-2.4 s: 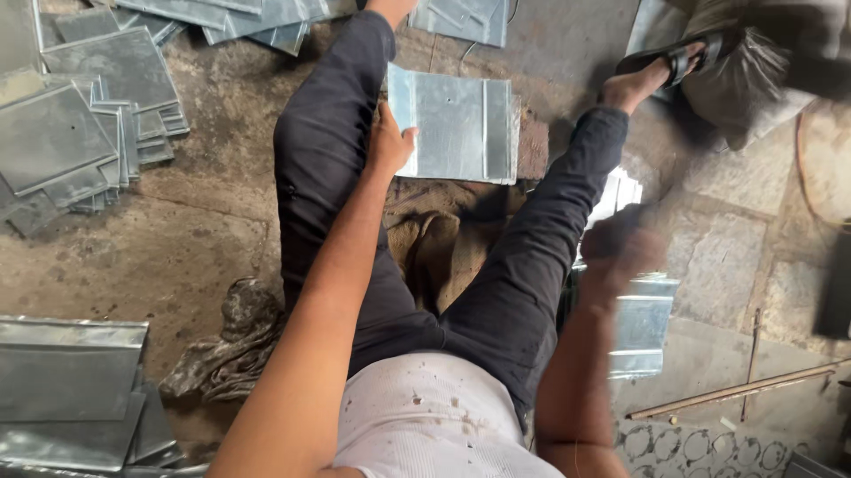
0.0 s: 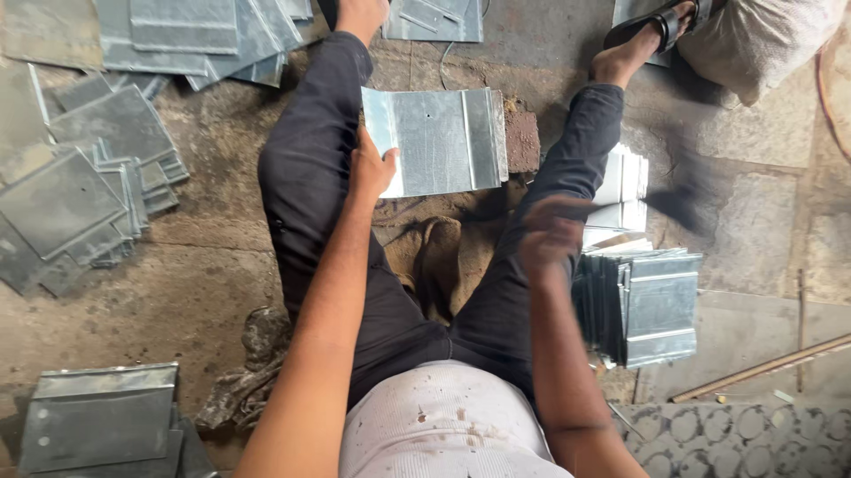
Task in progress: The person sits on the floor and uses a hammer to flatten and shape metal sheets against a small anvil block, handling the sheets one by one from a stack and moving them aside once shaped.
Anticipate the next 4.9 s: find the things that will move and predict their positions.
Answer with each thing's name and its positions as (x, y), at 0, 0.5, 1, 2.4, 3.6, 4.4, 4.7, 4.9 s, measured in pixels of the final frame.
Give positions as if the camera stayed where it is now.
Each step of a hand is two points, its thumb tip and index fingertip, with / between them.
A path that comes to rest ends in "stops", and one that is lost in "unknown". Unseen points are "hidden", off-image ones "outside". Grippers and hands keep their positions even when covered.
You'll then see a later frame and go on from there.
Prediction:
hammer: (618, 206) (644, 134) (498, 153) (489, 156) (758, 181) (745, 161) (501, 151) (508, 106)
right hand: (566, 213)/(569, 206) (604, 211)/(582, 203) (505, 187)/(505, 193) (499, 191)/(497, 203) (674, 215)/(634, 190) (658, 205)/(617, 185) (504, 182)/(503, 196) (521, 173)/(509, 192)

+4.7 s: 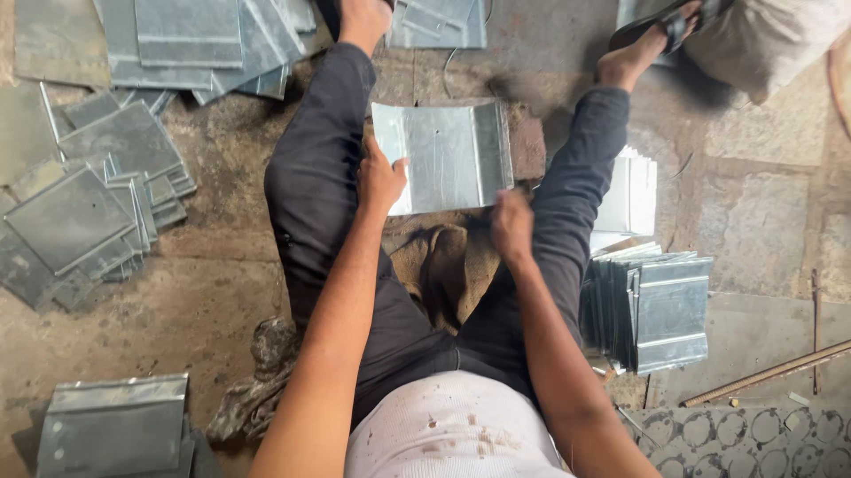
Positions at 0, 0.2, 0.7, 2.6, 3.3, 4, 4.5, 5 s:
galvanized metal sheet with bent edges: (437, 157) (435, 156) (431, 148) (420, 138) (416, 140) (411, 134) (412, 134) (416, 112)
hammer: (505, 159) (512, 116) (735, 242) (485, 225) (487, 225) (490, 217) (566, 174) (526, 194)
left hand: (404, 162)/(373, 142) (401, 167)/(366, 140) (394, 148)/(368, 128) (380, 141)/(355, 122) (378, 140)/(352, 122) (372, 138)/(347, 120) (370, 142)/(341, 120) (375, 140)/(357, 121)
right hand: (508, 191)/(508, 204) (525, 183)/(514, 202) (688, 294)/(669, 249) (491, 259)/(492, 268) (499, 258)/(492, 260) (497, 253)/(499, 260) (552, 213)/(534, 229) (502, 214)/(508, 222)

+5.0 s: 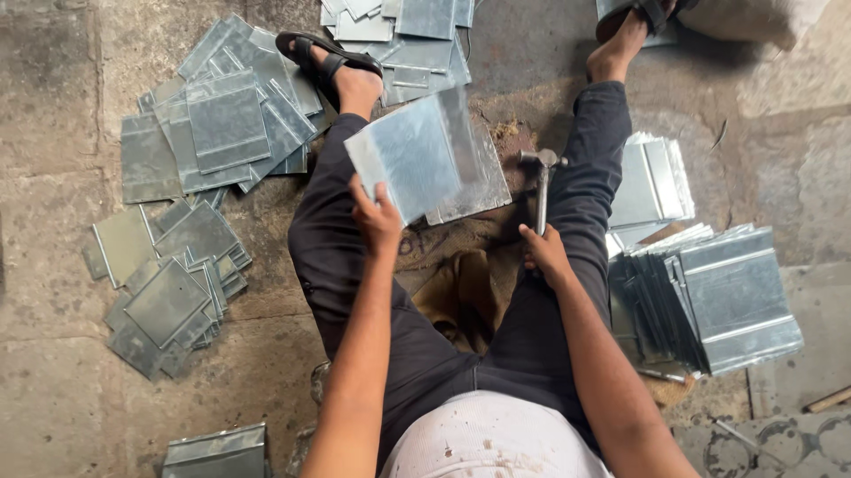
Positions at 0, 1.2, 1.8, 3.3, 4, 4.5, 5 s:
galvanized metal sheet with bent edges: (412, 154) (443, 166) (440, 153) (444, 143) (444, 148) (447, 150) (449, 159)
hammer: (543, 202) (540, 196) (548, 192) (596, 257) (691, 268) (709, 148) (544, 158)
left hand: (382, 186)/(363, 174) (393, 183)/(370, 163) (426, 168)/(381, 173) (423, 156)/(396, 167) (425, 159)/(394, 170) (427, 166)/(391, 171) (426, 174)/(389, 178)
right hand: (521, 226)/(531, 233) (525, 222)/(533, 228) (530, 226)/(531, 233) (589, 237)/(588, 237) (618, 241)/(608, 215) (654, 221)/(623, 215) (563, 217)/(554, 226)

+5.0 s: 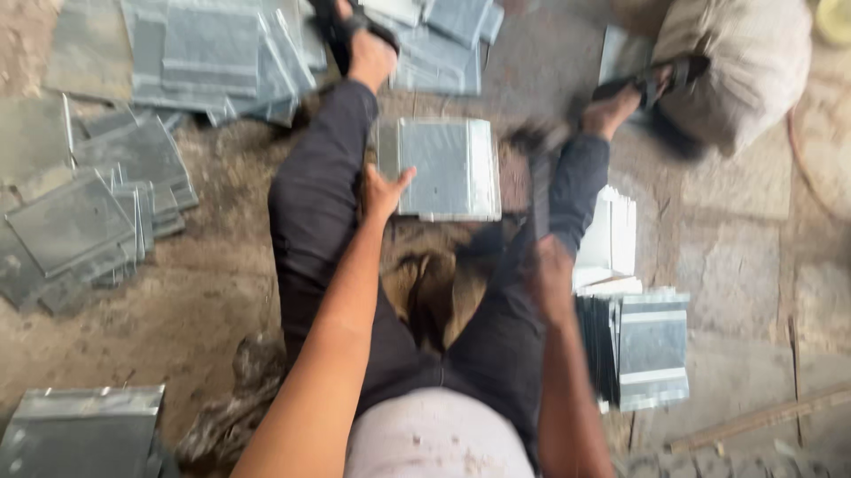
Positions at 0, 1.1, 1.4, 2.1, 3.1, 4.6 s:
galvanized metal sheet with bent edges: (436, 167) (438, 177) (439, 179) (433, 170) (439, 191) (435, 185)
hammer: (540, 193) (724, 349) (507, 206) (503, 179) (643, 157) (504, 187)
right hand: (546, 250)/(532, 256) (649, 299)/(632, 264) (516, 243)/(513, 256) (511, 213)/(501, 226) (638, 197)/(607, 200) (512, 209)/(505, 219)

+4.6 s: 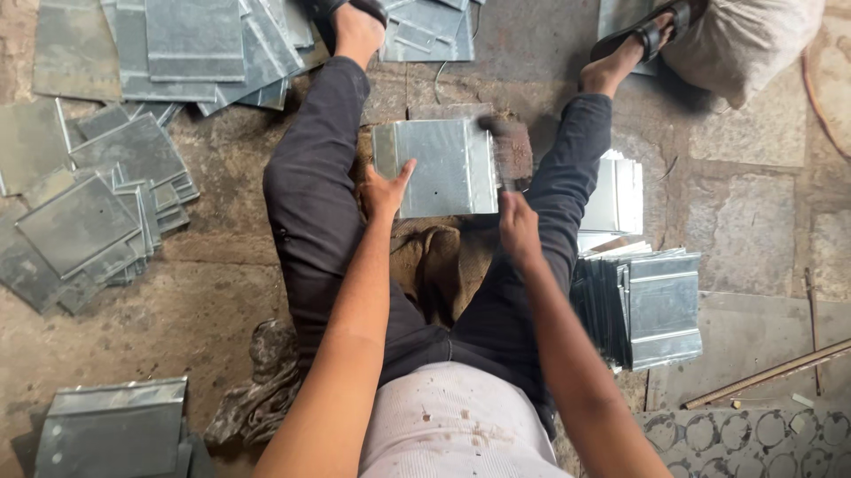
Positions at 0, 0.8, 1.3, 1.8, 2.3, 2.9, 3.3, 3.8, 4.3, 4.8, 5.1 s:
galvanized metal sheet with bent edges: (435, 167) (431, 159) (438, 144) (433, 142) (422, 134) (427, 128) (418, 121) (449, 178) (423, 142) (434, 147) (430, 146)
hammer: (504, 167) (490, 177) (516, 158) (515, 189) (495, 180) (504, 202) (528, 213) (525, 218) (525, 219) (527, 216) (524, 199)
left hand: (414, 164)/(367, 165) (410, 154)/(373, 162) (410, 142)/(373, 153) (407, 135)/(372, 145) (401, 126)/(369, 137) (399, 126)/(367, 138) (375, 131)/(356, 138) (420, 184)/(384, 158) (417, 174)/(404, 179) (420, 155)/(366, 116) (413, 165)/(361, 148)
right hand: (512, 190)/(506, 201) (506, 195)/(502, 206) (521, 195)/(514, 213) (511, 212)/(504, 221) (505, 206)/(502, 223) (508, 229)/(507, 238) (531, 224)/(518, 242) (535, 219)/(516, 241) (527, 223)/(517, 243) (530, 224)/(518, 243) (515, 225)/(516, 236)

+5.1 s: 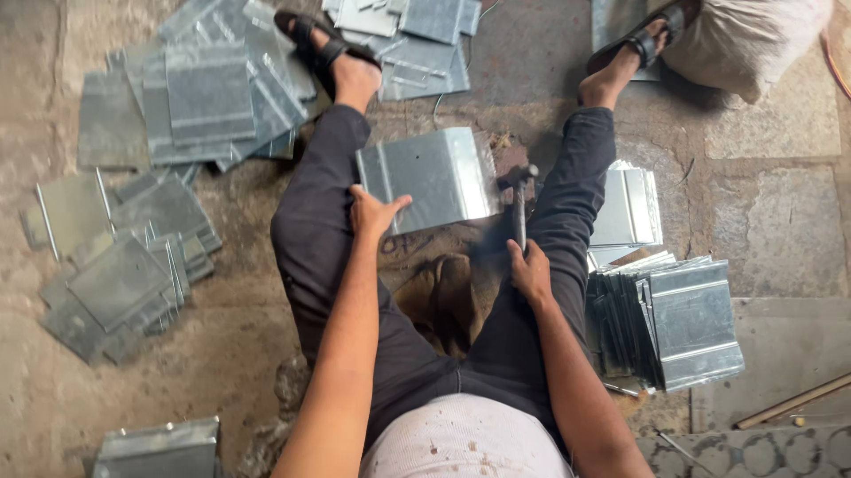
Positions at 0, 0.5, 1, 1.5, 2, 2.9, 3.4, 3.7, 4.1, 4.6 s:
galvanized metal sheet with bent edges: (423, 179) (423, 183) (421, 182) (419, 180) (430, 184) (425, 184) (426, 184) (427, 185) (432, 193) (430, 195)
hammer: (519, 218) (562, 227) (482, 251) (625, 302) (676, 229) (630, 291) (683, 192) (496, 220) (680, 205) (581, 176)
right hand: (512, 244)/(516, 255) (563, 263)/(547, 269) (504, 277)/(502, 291) (570, 290)/(556, 282) (620, 272)/(584, 259) (577, 268)/(557, 254) (621, 250)/(583, 235) (513, 248)/(515, 257) (616, 257)/(582, 253) (572, 236)/(551, 250)

